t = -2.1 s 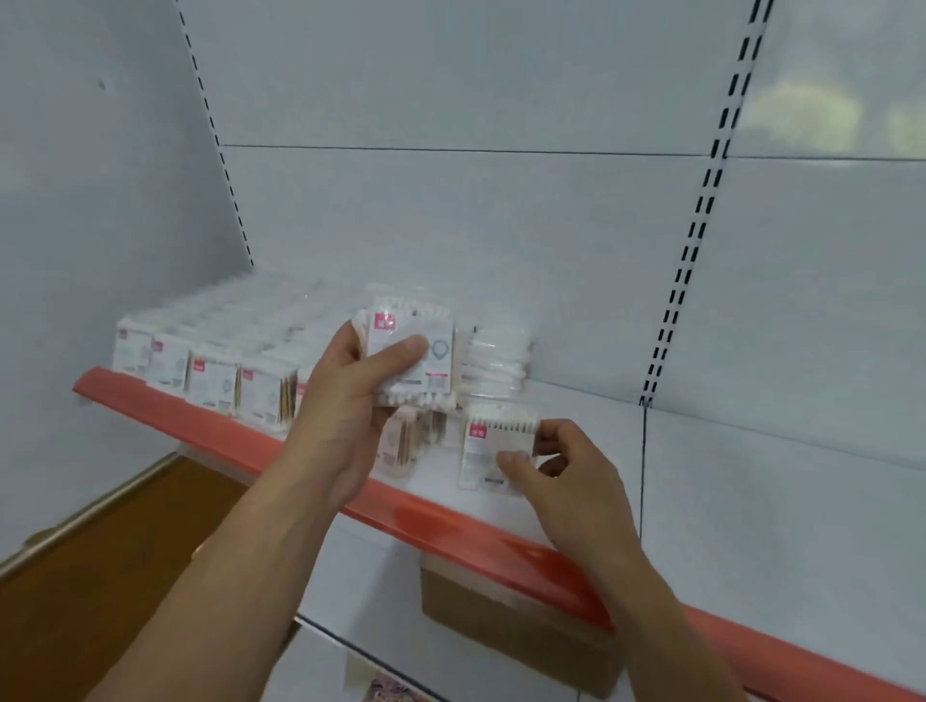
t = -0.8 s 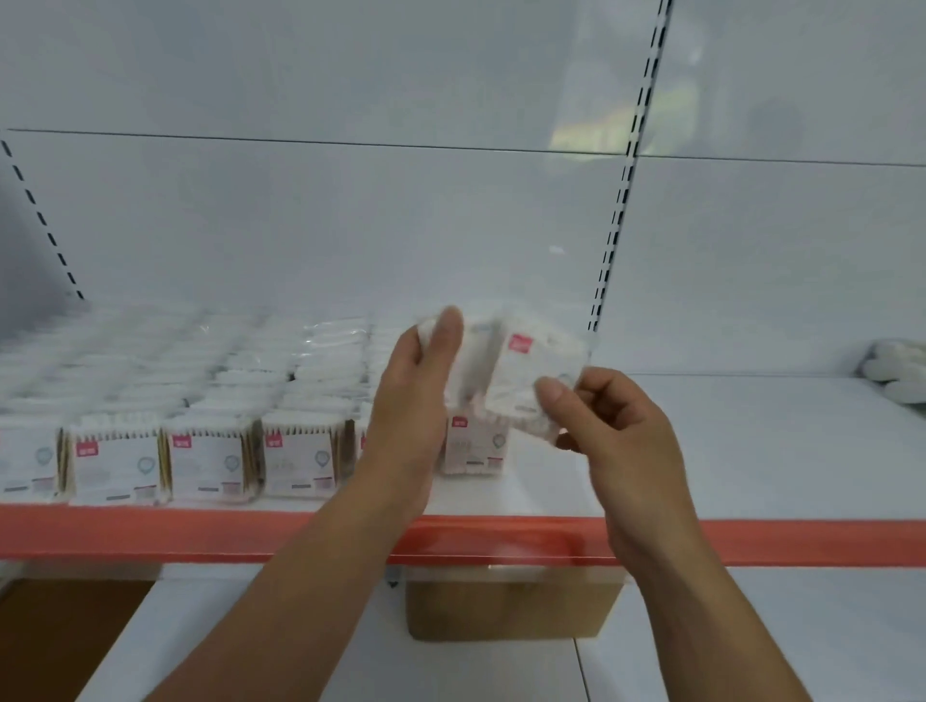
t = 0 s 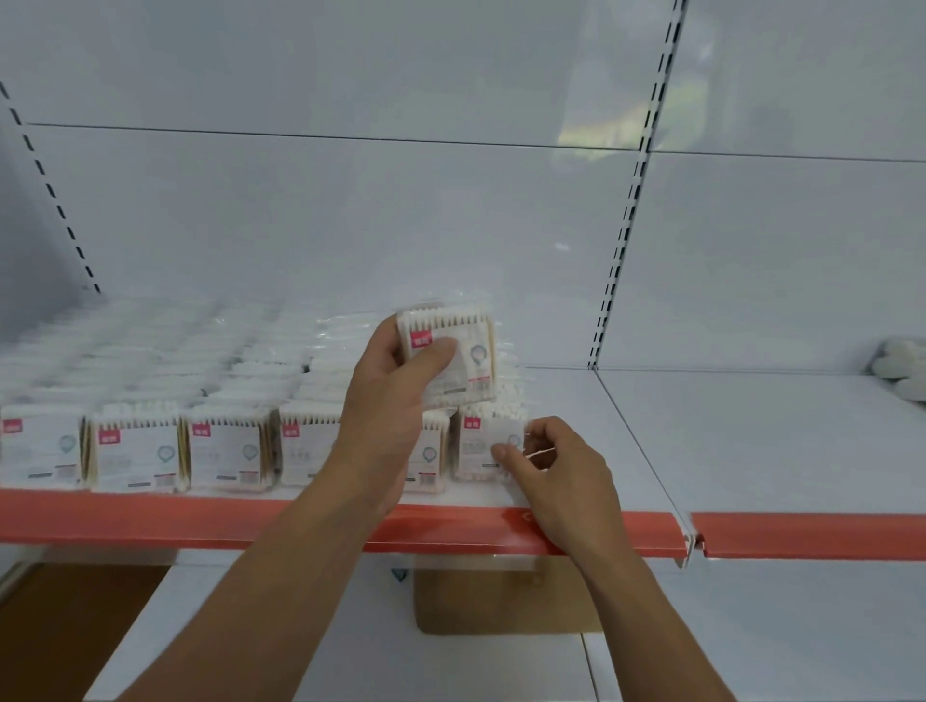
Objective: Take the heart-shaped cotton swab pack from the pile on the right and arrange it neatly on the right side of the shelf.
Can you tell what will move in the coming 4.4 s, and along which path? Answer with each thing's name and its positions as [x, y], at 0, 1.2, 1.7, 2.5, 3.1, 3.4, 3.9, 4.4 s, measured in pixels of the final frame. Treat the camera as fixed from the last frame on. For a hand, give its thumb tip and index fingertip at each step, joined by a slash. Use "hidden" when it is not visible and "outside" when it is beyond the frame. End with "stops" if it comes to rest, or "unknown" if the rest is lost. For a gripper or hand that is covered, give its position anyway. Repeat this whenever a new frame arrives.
white cotton swab pack with red logo: [450, 356] [530, 350] [514, 352] stops
left hand: [447, 345]/[455, 325] [534, 348]/[504, 322] [532, 344]/[502, 320] outside outside outside outside outside
right hand: [496, 442]/[518, 439] [542, 346]/[554, 344] [528, 348]/[543, 341] outside outside outside outside outside

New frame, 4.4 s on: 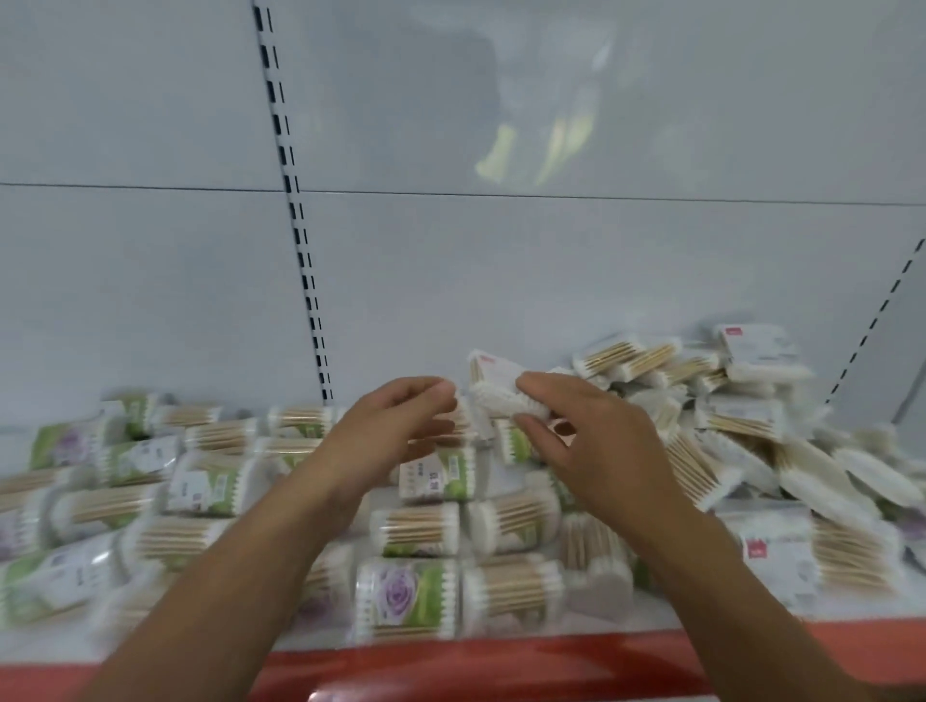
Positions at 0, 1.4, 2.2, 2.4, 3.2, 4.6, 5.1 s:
white cotton swab pack with red logo: [460, 420] [427, 391] [431, 370] [396, 379] outside outside outside
white cotton swab pack with red logo: [505, 385] [483, 393] [485, 392] [453, 388] hidden outside outside
white cotton swab pack with red logo: hidden hidden [595, 362] [601, 338] outside outside outside
left hand: [450, 384]/[457, 387] [443, 366]/[458, 374] [492, 397]/[483, 377] [465, 387]/[458, 374] outside outside outside
right hand: [517, 412]/[515, 377] [518, 353]/[510, 362] [608, 358]/[586, 334] [602, 333]/[597, 324] outside outside outside

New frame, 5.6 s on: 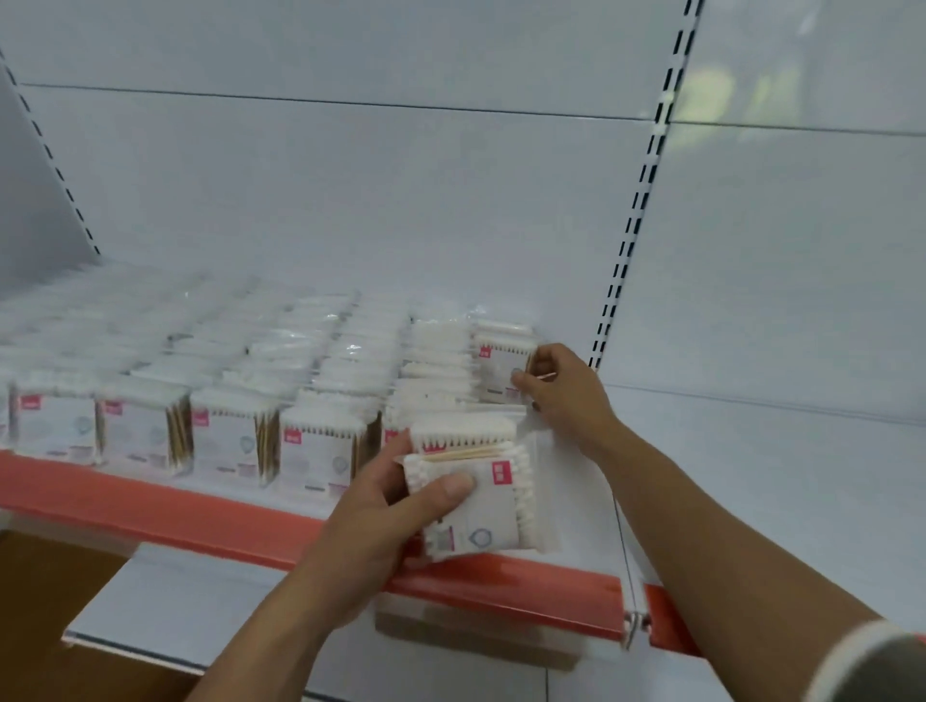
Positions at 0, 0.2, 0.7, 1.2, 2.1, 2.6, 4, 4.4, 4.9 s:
white cotton swab pack with red logo: [463, 431] [451, 430] [439, 437] [446, 472] [451, 475] [523, 443] [596, 417] hidden hidden
white cotton swab pack with red logo: [472, 501] [469, 499] [476, 494] [537, 383] [496, 374] hidden hidden hidden hidden
left hand: [475, 483]/[474, 438] [477, 483]/[470, 438] [462, 489]/[462, 432] [456, 481]/[459, 439] [458, 468]/[463, 435] [486, 469]/[491, 426] outside/[885, 483] outside outside
right hand: [512, 371]/[524, 362] [507, 373]/[532, 350] [509, 528]/[515, 511] [552, 379]/[560, 363] [525, 393]/[527, 392] [539, 454]/[550, 447] outside outside outside

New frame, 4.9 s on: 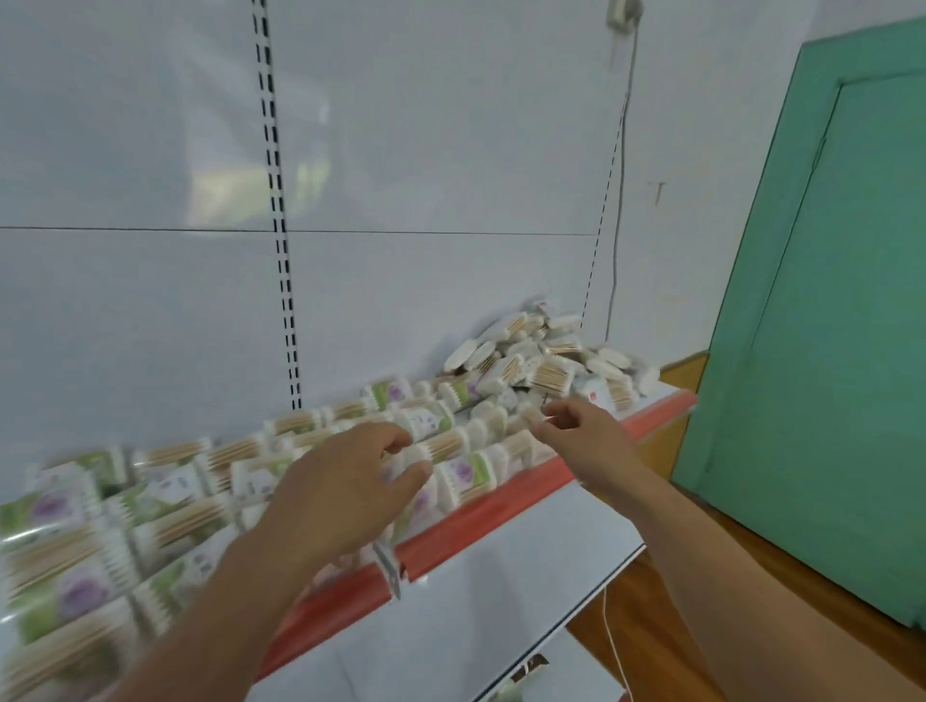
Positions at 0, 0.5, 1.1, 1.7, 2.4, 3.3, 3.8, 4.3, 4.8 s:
white cotton swab pack with red logo: hidden hidden [515, 346] [436, 369] [476, 358] [486, 355] [482, 356] [489, 359] [386, 460]
white cotton swab pack with red logo: hidden hidden hidden [460, 357] [521, 356] [508, 371] [507, 369] [512, 369] [424, 462]
white cotton swab pack with red logo: hidden hidden hidden hidden hidden [537, 318] [510, 327] [528, 307] [481, 367]
left hand: [431, 455]/[419, 430] [478, 389]/[456, 375] [514, 347]/[505, 348] [437, 377]/[434, 367] [483, 349]/[479, 354] [514, 370]/[498, 357] [513, 367]/[495, 359] [523, 365]/[497, 362] [442, 459]/[399, 443]
right hand: [532, 419]/[539, 411] [498, 358]/[520, 392] [532, 348]/[530, 355] [471, 348]/[456, 340] [529, 370]/[540, 342] [534, 329]/[531, 309] [511, 316]/[507, 319] [532, 314]/[531, 302] [491, 393]/[512, 380]

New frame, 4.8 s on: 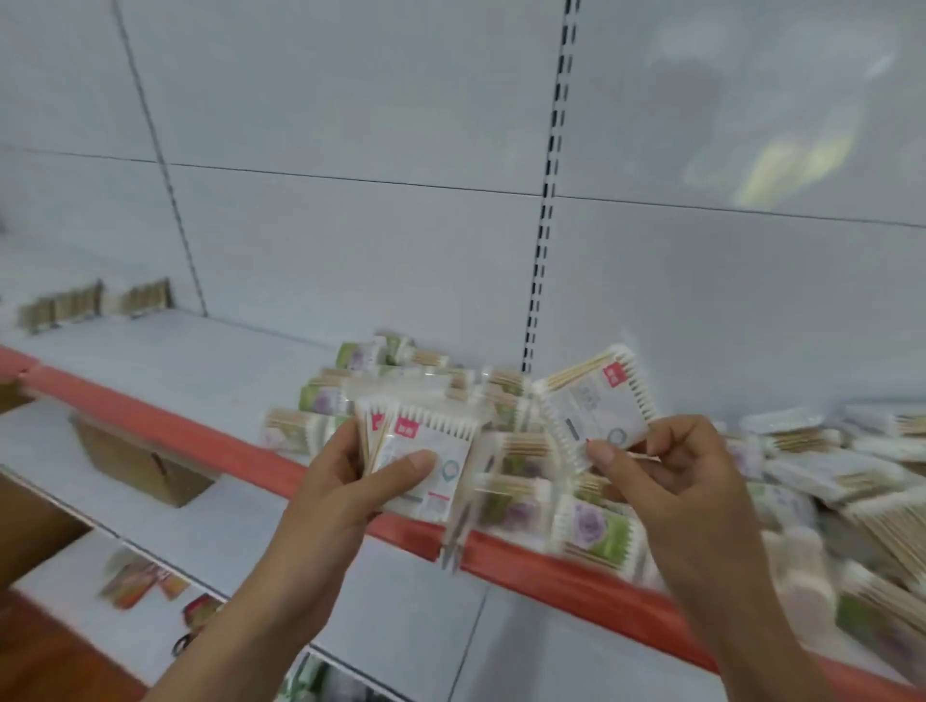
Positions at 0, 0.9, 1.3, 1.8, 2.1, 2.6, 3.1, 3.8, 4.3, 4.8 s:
white cotton swab pack with red logo: [373, 428] outside outside outside outside outside outside outside outside outside
white cotton swab pack with red logo: [422, 460] outside outside outside outside outside outside [42, 312] [53, 308] hidden
white cotton swab pack with red logo: [596, 407] outside [4, 317] [52, 302] [61, 301] [65, 301] [18, 288] outside hidden hidden
left hand: [427, 468]/[425, 427] outside outside outside outside outside outside outside outside outside
right hand: [594, 449]/[643, 453] outside/[9, 405] [9, 335]/[8, 327] [60, 313]/[54, 305] [58, 309]/[65, 307] [55, 307]/[66, 304] outside [45, 308]/[52, 309] [53, 305]/[65, 305] outside

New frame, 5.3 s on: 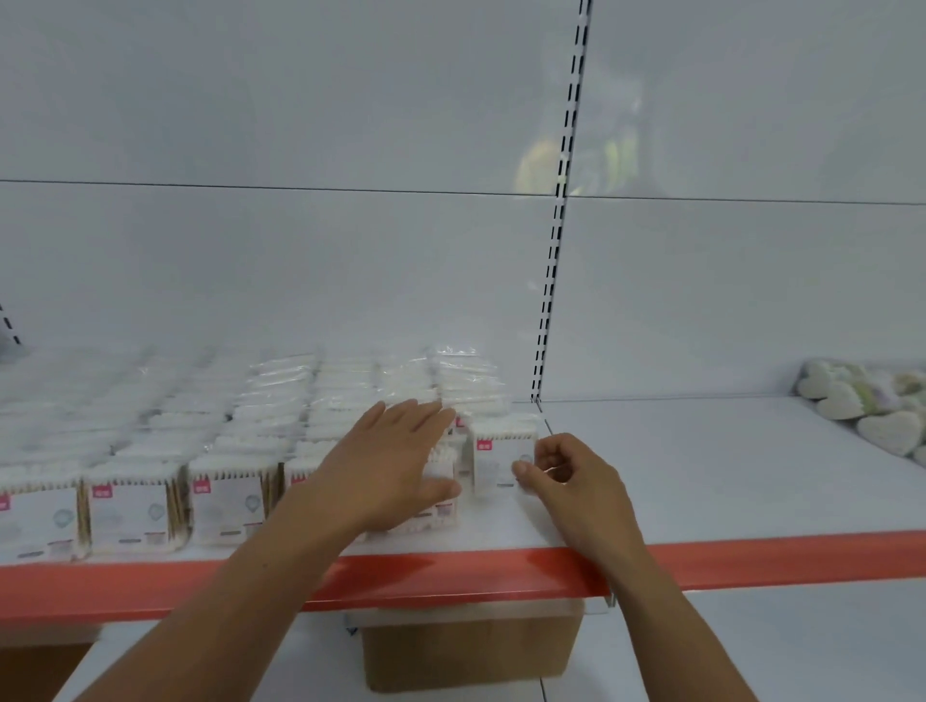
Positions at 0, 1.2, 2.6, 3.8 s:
left hand: [462, 474]/[459, 394] [631, 464]/[598, 405] outside outside
right hand: [517, 462]/[531, 459] [653, 436]/[648, 437] outside outside

